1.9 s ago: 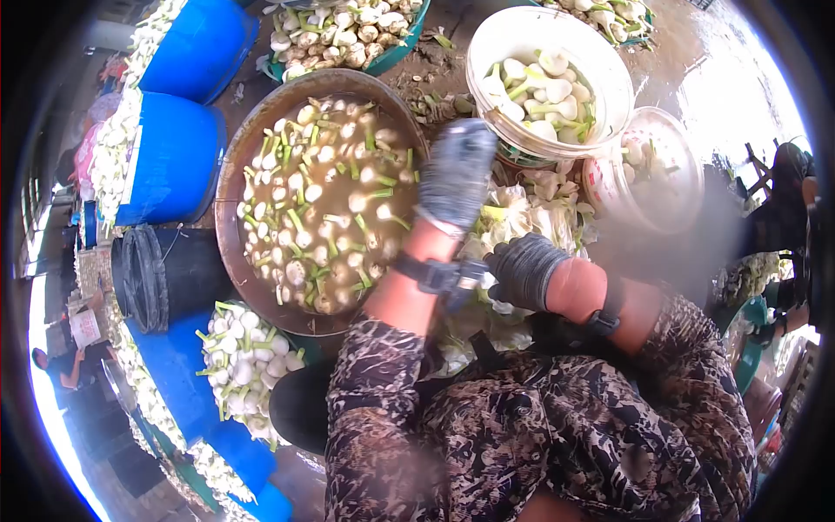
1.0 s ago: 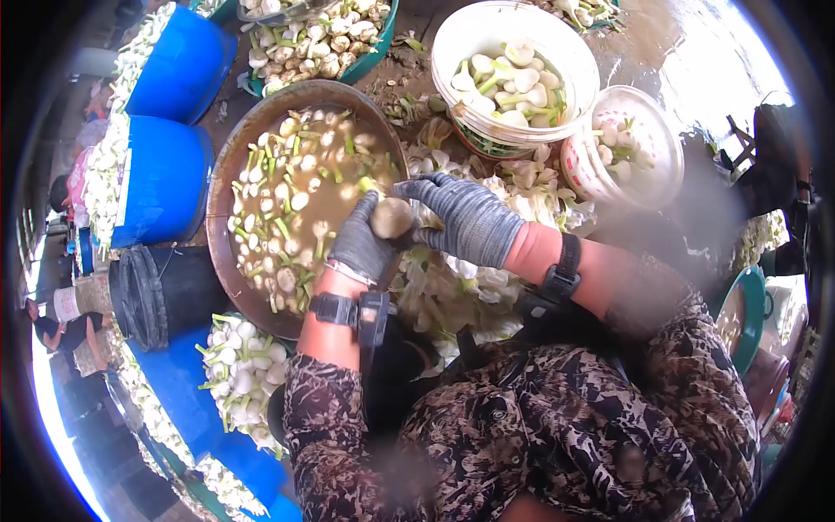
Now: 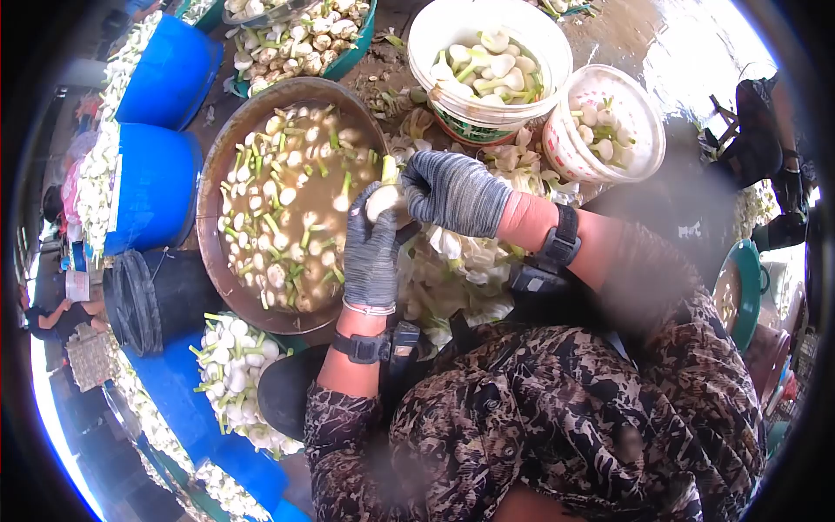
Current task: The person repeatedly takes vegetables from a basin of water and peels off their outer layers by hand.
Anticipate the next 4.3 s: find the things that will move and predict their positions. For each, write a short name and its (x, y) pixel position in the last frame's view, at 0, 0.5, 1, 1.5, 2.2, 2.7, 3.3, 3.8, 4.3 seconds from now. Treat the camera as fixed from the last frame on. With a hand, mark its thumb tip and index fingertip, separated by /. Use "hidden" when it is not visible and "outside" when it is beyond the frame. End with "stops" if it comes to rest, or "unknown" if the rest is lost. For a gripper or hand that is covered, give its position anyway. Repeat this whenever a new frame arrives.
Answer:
garlic bulb with green stem: (384, 201) (396, 219) (406, 232) (390, 219) (428, 55) hidden hidden hidden hidden
left hand: (389, 210)/(380, 186) (381, 224)/(390, 183) (427, 252)/(391, 187) (420, 238)/(384, 187) (410, 100)/(412, 81) (367, 206)/(353, 203) (390, 206)/(384, 184) (390, 212)/(377, 187) (372, 215)/(397, 184)
right hand: (411, 193)/(419, 185) (426, 187)/(420, 173) (416, 207)/(422, 202) (410, 204)/(411, 191) (462, 230)/(458, 222) (454, 242)/(453, 226) (399, 213)/(393, 176) (413, 186)/(419, 178) (420, 167)/(414, 152)

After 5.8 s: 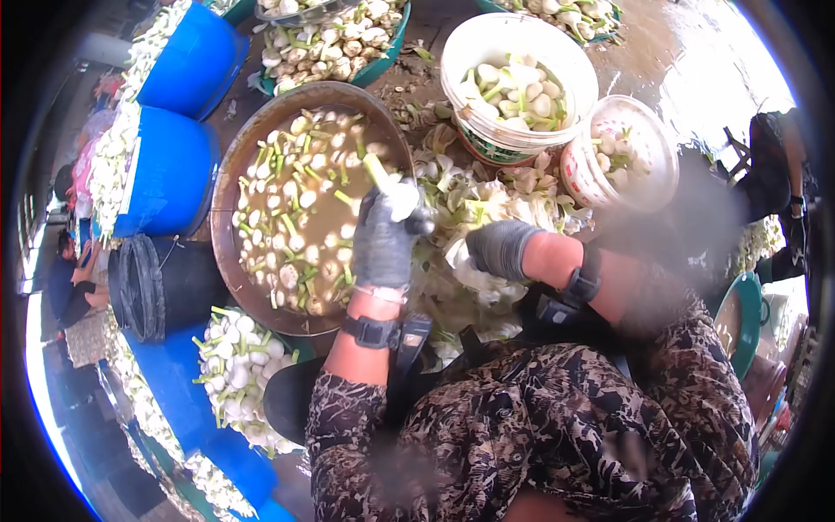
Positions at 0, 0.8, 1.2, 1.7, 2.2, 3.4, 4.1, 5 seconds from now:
garlic bulb with green stem: hidden hidden (388, 193) (423, 230) (420, 244) (437, 229) hidden hidden
left hand: (390, 190)/(407, 178) (379, 213)/(362, 197) (385, 203)/(384, 183) (408, 240)/(412, 207) (425, 249)/(423, 210) (444, 236)/(431, 207) (378, 141)/(365, 144) (422, 205)/(404, 179)
right hand: (476, 261)/(480, 256) (466, 272)/(465, 257) (438, 197)/(442, 189) (465, 167)/(469, 160) (442, 238)/(440, 225) (449, 188)/(454, 183) (475, 252)/(477, 239) (440, 186)/(445, 183)

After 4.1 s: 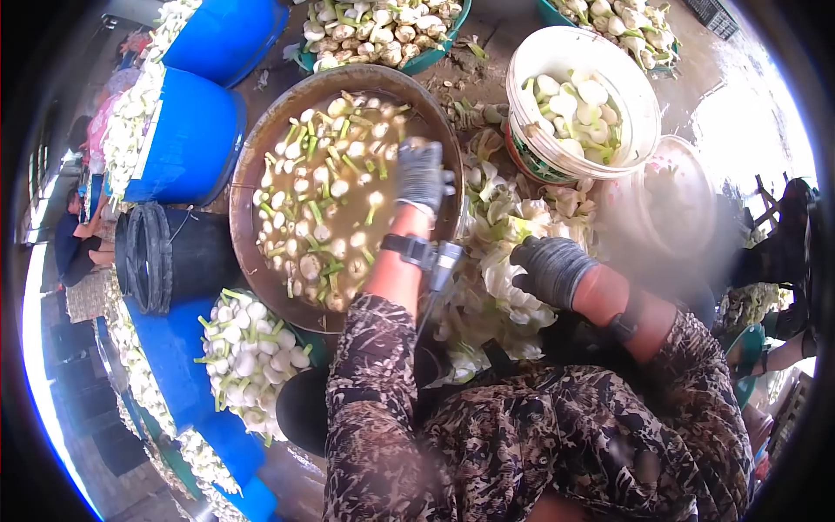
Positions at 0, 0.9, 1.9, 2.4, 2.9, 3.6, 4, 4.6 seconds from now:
garlic bulb with green stem: hidden (474, 220) (484, 238) (472, 239) (487, 258) (488, 269) (471, 257) (483, 268)
left hand: (433, 144)/(415, 142) (486, 232)/(469, 200) (493, 246)/(486, 218) (486, 249)/(473, 218) (491, 265)/(484, 227) (490, 274)/(491, 234) (485, 258)/(469, 232) (493, 273)/(483, 248)
right hand: (521, 280)/(522, 265) (507, 215)/(512, 211) (510, 233)/(523, 227) (517, 240)/(525, 231) (528, 187)/(533, 183) (525, 188)/(529, 178) (498, 265)/(494, 249) (502, 263)/(506, 251)

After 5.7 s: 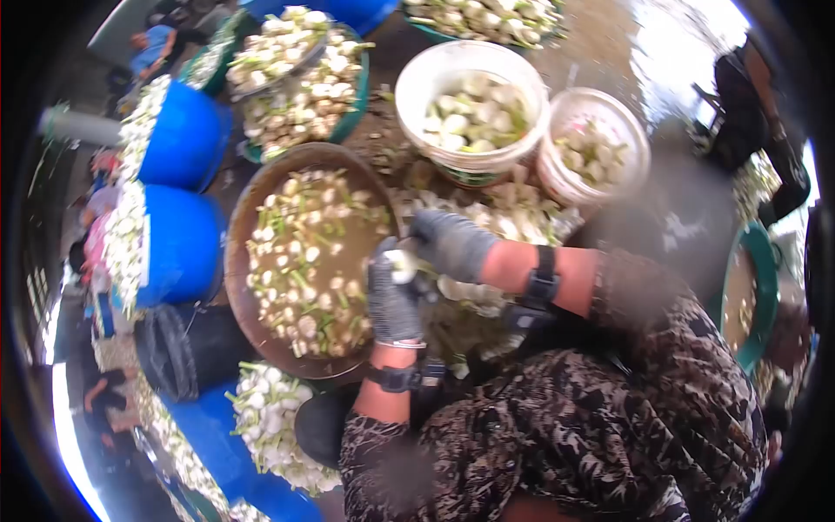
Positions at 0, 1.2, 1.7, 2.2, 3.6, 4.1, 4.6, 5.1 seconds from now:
garlic bulb with green stem: hidden hidden (361, 254) (398, 266) (384, 272) (405, 276) (402, 261) (391, 232)
left hand: (384, 255)/(400, 242) (385, 248)/(383, 251) (366, 258)/(356, 239) (410, 273)/(392, 251) (392, 278)/(379, 236) (424, 290)/(394, 239) (406, 268)/(400, 245) (378, 234)/(395, 214)
right hand: (414, 247)/(418, 240) (456, 305)/(461, 294) (405, 243)/(410, 237) (415, 255)/(416, 246) (406, 258)/(410, 248) (412, 261)/(417, 250) (415, 249)/(421, 240) (456, 244)/(451, 239)

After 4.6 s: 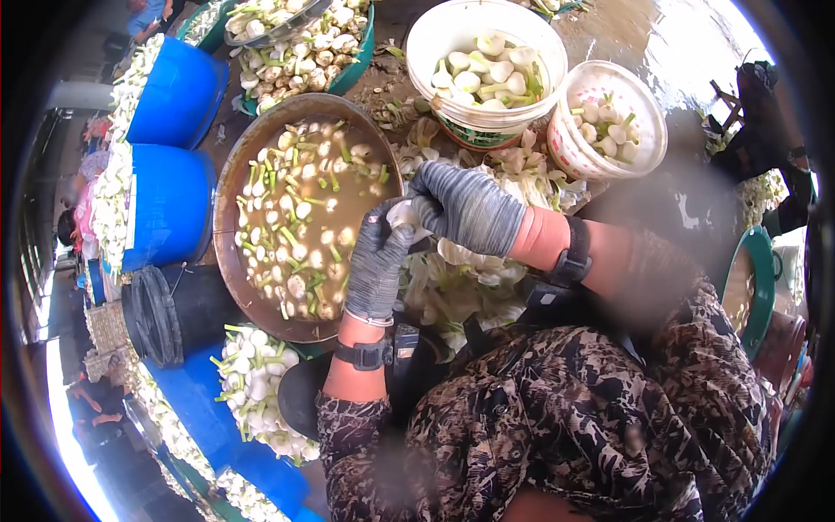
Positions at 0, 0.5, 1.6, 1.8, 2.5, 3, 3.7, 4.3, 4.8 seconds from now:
garlic bulb with green stem: (404, 217) (393, 183) hidden hidden hidden hidden hidden hidden hidden
garlic bulb with green stem: hidden hidden (350, 212) (371, 210) (394, 209) (399, 206) (395, 215) (400, 220) (394, 223)
left hand: (409, 224)/(402, 200) (379, 185)/(399, 165) (338, 199)/(354, 196) (379, 202)/(391, 194) (389, 220)/(388, 197) (409, 216)/(389, 194) (389, 227)/(386, 195) (403, 225)/(386, 196) (395, 231)/(382, 200)
right hand: (420, 203)/(427, 195) (463, 203)/(457, 198) (439, 243)/(433, 226) (405, 224)/(394, 181) (421, 188)/(427, 182) (420, 190)/(427, 187) (433, 160)/(430, 153) (420, 204)/(423, 195) (429, 172)/(434, 163)

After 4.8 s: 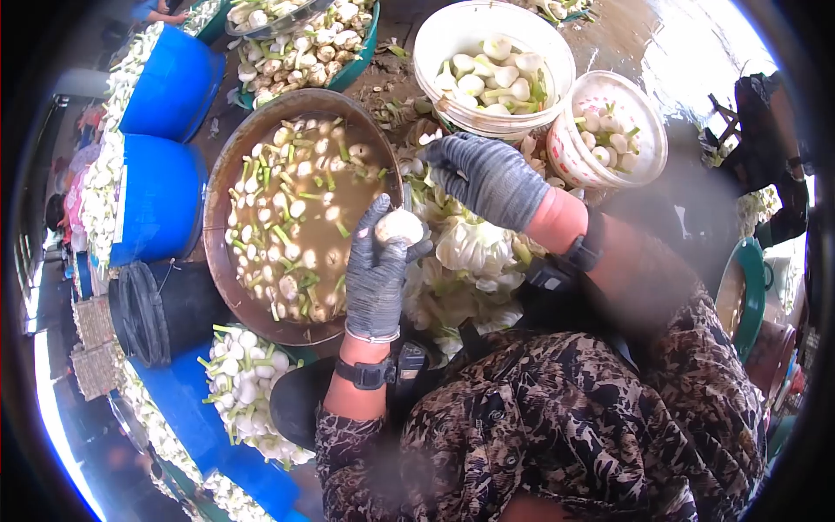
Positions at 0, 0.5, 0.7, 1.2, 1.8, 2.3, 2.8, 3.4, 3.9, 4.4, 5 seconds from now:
garlic bulb with green stem: (399, 228) (397, 230) (400, 230) (389, 232) (402, 233) (406, 232) (416, 229) hidden hidden hidden hidden
garlic bulb with green stem: hidden hidden hidden hidden hidden hidden hidden hidden (371, 230) (401, 219) (389, 216)
left hand: (401, 237)/(387, 203) (407, 236)/(389, 218) (409, 235)/(393, 214) (381, 238)/(378, 206) (411, 242)/(396, 216) (412, 242)/(396, 215) (421, 236)/(408, 205) (394, 169)/(391, 162) (370, 219)/(371, 212) (374, 220)/(383, 203) (391, 227)/(380, 207)
right hand: (436, 176)/(441, 167) (425, 220)/(428, 212) (427, 214)/(430, 209) (452, 175)/(454, 169) (429, 220)/(431, 211) (421, 218)/(423, 206) (442, 182)/(450, 177) (469, 252)/(473, 242) (439, 243)/(445, 223) (410, 250)/(392, 196) (418, 203)/(426, 195)

